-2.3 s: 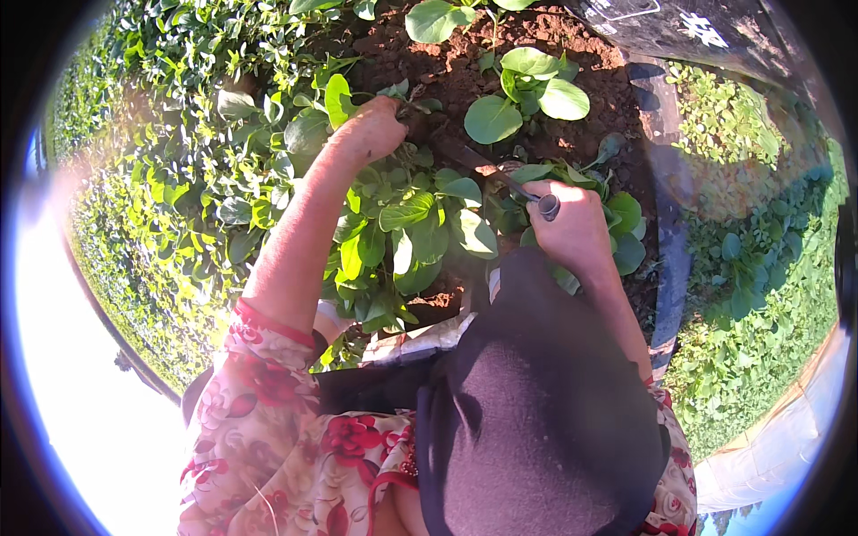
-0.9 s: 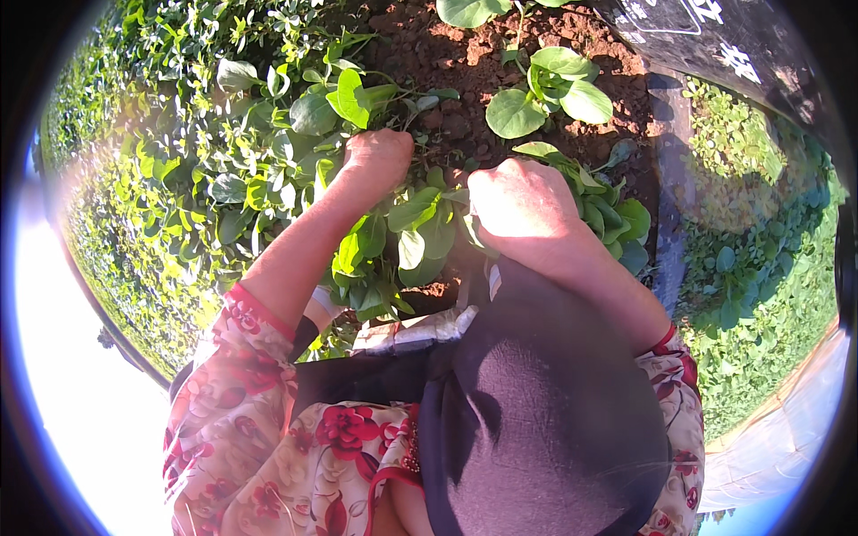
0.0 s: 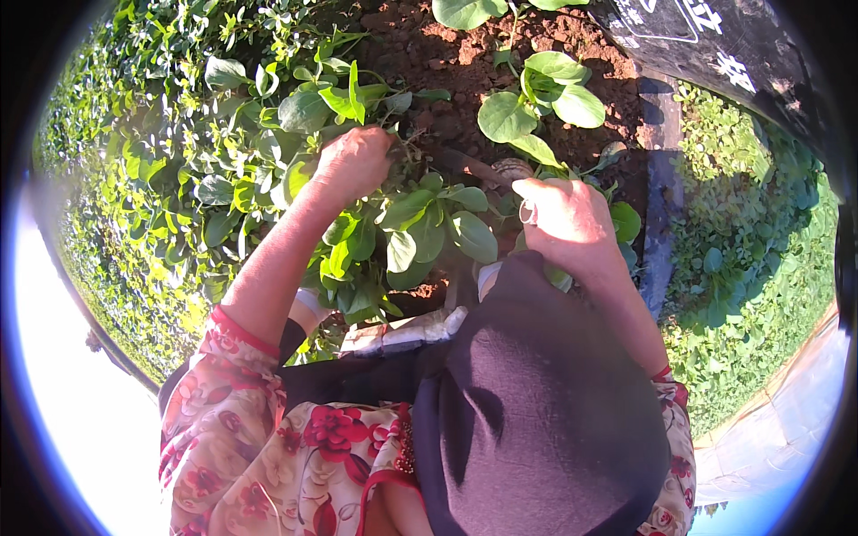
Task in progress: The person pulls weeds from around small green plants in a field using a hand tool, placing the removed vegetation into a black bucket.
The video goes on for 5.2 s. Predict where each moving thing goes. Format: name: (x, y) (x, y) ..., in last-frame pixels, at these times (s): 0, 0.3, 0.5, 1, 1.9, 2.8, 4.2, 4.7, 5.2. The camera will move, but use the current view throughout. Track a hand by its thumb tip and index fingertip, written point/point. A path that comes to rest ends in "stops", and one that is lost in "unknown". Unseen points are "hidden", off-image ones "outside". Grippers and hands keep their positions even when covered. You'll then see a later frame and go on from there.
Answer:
metal hand weeding tool: (485, 173) (479, 179) (486, 183) (474, 169) (472, 145) (474, 117) (458, 157) (472, 163) (458, 153)
small bunch of weeds with roots: (404, 143) (422, 144) (426, 146) (416, 138) (418, 136) (434, 137) (414, 150) (408, 162) (346, 92)
left hand: (388, 158)/(391, 146) (403, 162)/(398, 142) (398, 157)/(397, 147) (390, 154)/(394, 150) (388, 153)/(394, 115) (409, 139)/(413, 126) (378, 161)/(373, 158) (383, 174)/(384, 170) (331, 144)/(337, 86)
right hand: (525, 208)/(518, 192) (519, 218)/(514, 203) (525, 220)/(519, 200) (485, 194)/(478, 179) (505, 181)/(487, 155) (520, 178)/(499, 140) (486, 180)/(478, 168) (514, 192)/(491, 172) (490, 183)/(479, 178)

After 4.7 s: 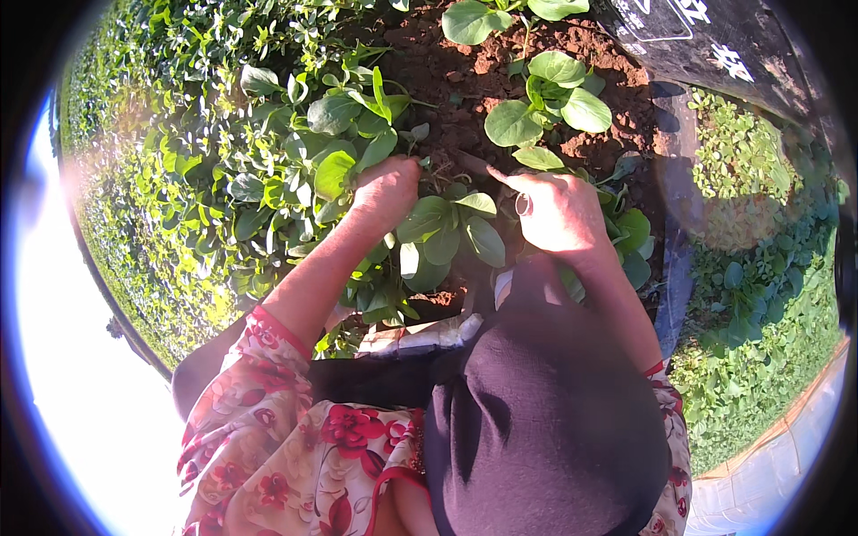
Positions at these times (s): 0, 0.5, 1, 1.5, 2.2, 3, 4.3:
metal hand weeding tool: (485, 170) (472, 160) (458, 150) (443, 140) (433, 111) (442, 149) (409, 101)
small bunch of weeds with roots: (429, 172) (359, 101) hidden hidden hidden hidden hidden
left hand: (405, 182)/(407, 178) (345, 145)/(351, 96) unknown
right hand: (526, 199)/(504, 180) (505, 191)/(494, 186) (504, 184)/(496, 180) (490, 168)/(497, 158) (483, 138)/(467, 125) (453, 150)/(457, 149) (436, 125)/(428, 107)

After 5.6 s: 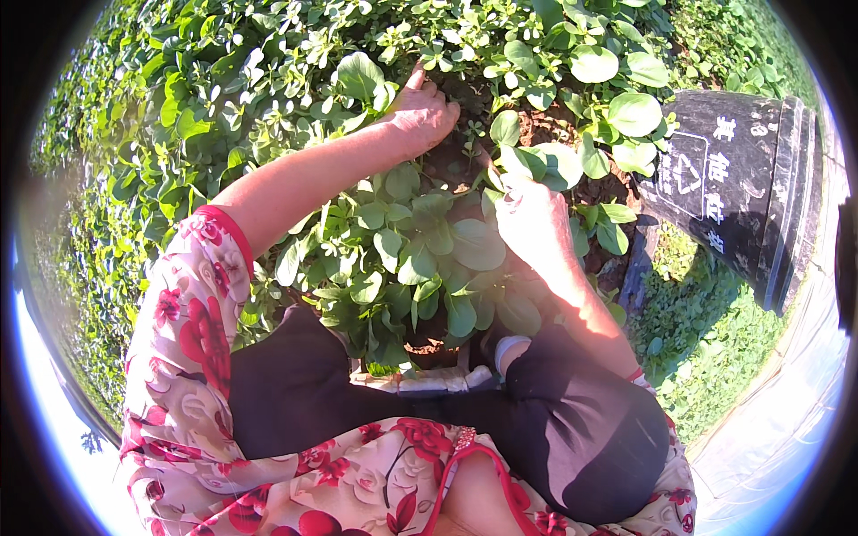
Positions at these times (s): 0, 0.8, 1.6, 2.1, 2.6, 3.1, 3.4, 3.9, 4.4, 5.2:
metal hand weeding tool: (491, 172) (480, 166) (479, 160) (464, 156) (467, 155) (476, 160) (452, 170) (520, 166) (514, 187) (516, 206)
large bunch of leafy weeds: hidden (439, 114) (419, 146) (423, 131) (401, 130) (400, 137) (397, 123) (423, 92) (446, 130) (453, 133)
left hand: (434, 120)/(441, 107) (413, 121)/(417, 120) (399, 141)/(405, 134) (397, 134)/(397, 124) (379, 142)/(391, 126) (389, 142)/(390, 127) (390, 134)/(390, 124) (404, 115)/(408, 115) (479, 157)/(472, 170) (474, 177)/(462, 177)
right hand: (505, 192)/(502, 186) (496, 186)/(492, 186) (497, 198)/(490, 179) (479, 192)/(475, 174) (514, 197)/(501, 186) (506, 200)/(496, 189) (463, 193)/(458, 190) (549, 214)/(549, 194) (544, 232)/(541, 208) (531, 232)/(530, 229)

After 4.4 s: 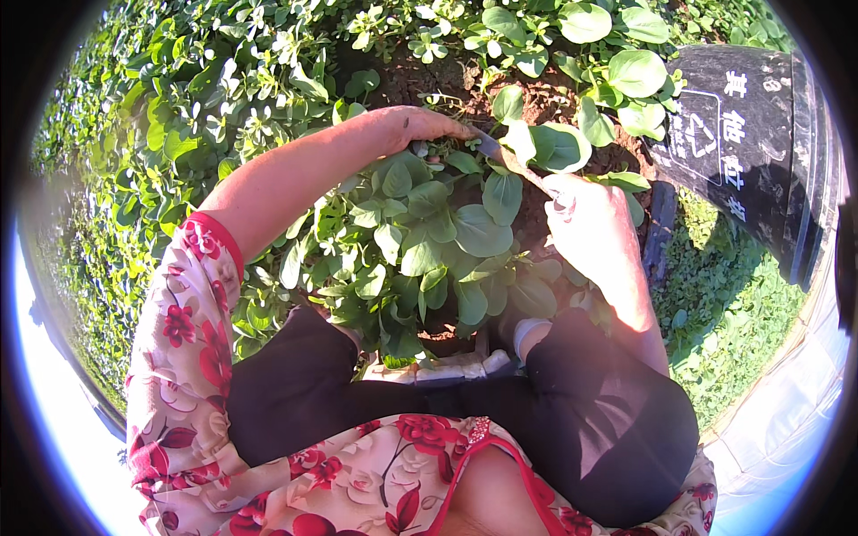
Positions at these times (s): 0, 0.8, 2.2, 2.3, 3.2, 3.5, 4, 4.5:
metal hand weeding tool: (516, 165) (522, 184) (449, 97) (460, 106) (446, 92) (441, 55) (429, 78) (419, 38)
large bunch of leafy weeds: (444, 110) (453, 113) (429, 31) (447, 35) (421, 45) (418, 43) (379, 74) (405, 25)
left hand: (481, 135)/(476, 149) (480, 156)/(468, 157) (419, 44)/(429, 29) (416, 42)/(430, 25) (402, 23)/(410, 10) (401, 31)/(403, 25) (364, 69)/(367, 59) (397, 15)/outside
right hand: (553, 211)/(548, 185) (540, 212)/(539, 208) (468, 115)/(474, 111) (465, 127)/(469, 115) (450, 116)/(460, 94) (440, 64)/(442, 51) (437, 112)/(439, 94) (424, 55)/(430, 41)

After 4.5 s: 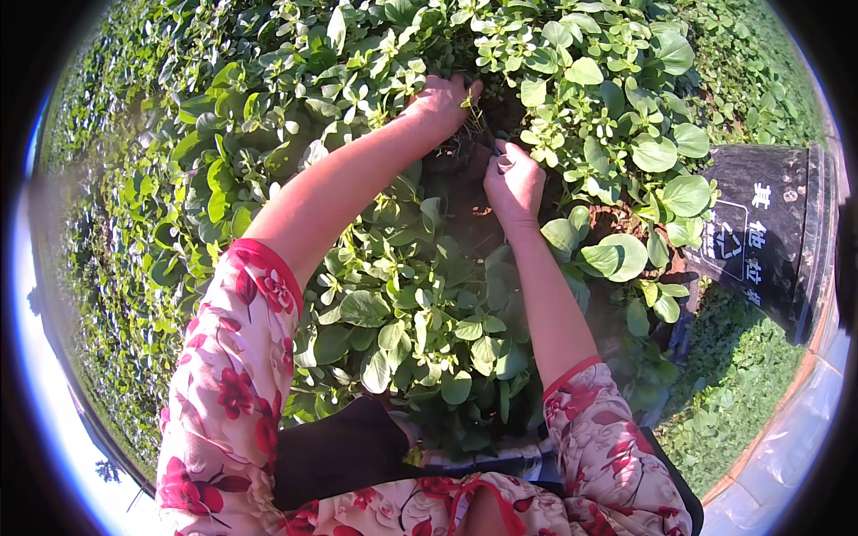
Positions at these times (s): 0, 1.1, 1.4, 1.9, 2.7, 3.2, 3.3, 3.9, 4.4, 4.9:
metal hand weeding tool: (492, 143) (510, 132) (495, 107) (499, 105) (484, 110) (483, 101) (486, 105) (496, 115) (487, 140) (475, 130)
large bunch of leafy weeds: (469, 122) (475, 90) (477, 89) (473, 86) (449, 74) (460, 72) (464, 71) (451, 96) (424, 107) (444, 96)
left hand: (464, 111)/(472, 84) (458, 76)/(471, 64) (462, 75)/(470, 61) (453, 74)/(456, 61) (425, 82)/(425, 75) (437, 73)/(433, 68) (439, 69)/(441, 61) (426, 94)/(429, 74) (387, 148)/(407, 112) (413, 102)/(423, 83)
right hand: (497, 163)/(501, 147) (515, 161)/(516, 148) (496, 115)/(497, 104) (503, 113)/(506, 103) (492, 122)/(488, 108) (485, 109)/(488, 98) (481, 115)/(485, 100) (506, 134)/(505, 118) (511, 179)/(507, 159) (487, 154)/(482, 138)

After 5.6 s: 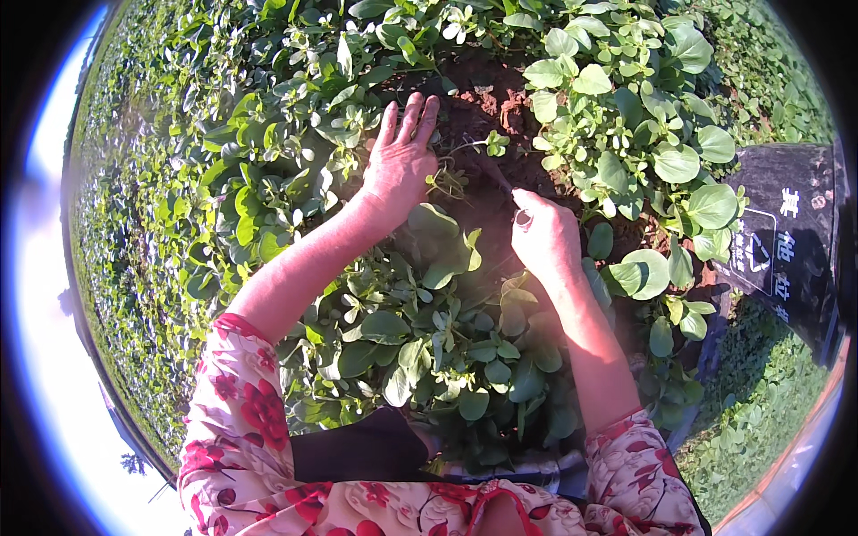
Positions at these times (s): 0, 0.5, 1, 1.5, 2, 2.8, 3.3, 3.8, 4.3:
metal hand weeding tool: (499, 178) (469, 161) (486, 158) (503, 204) (467, 192) (447, 182) (490, 208) (511, 203) (497, 206)
large bunch of leafy weeds: (449, 167) (438, 134) (448, 142) (453, 210) (425, 180) (419, 171) (420, 180) (411, 179) (364, 142)
left hand: (416, 173)/(415, 161) (424, 158)/(422, 140) (430, 145)/(424, 139) (435, 240)/(441, 218) (400, 197)/(406, 150) (399, 191)/(405, 150) (395, 205)/(393, 197) (389, 210)/(387, 200) (352, 162)/(340, 155)
right hand: (524, 216)/(515, 194) (480, 176)/(471, 154) (496, 171)/(488, 161) (538, 243)/(531, 221) (495, 207)/(486, 193) (473, 195)/(463, 183) (527, 235)/(521, 215) (557, 242)/(554, 218) (544, 242)/(539, 218)

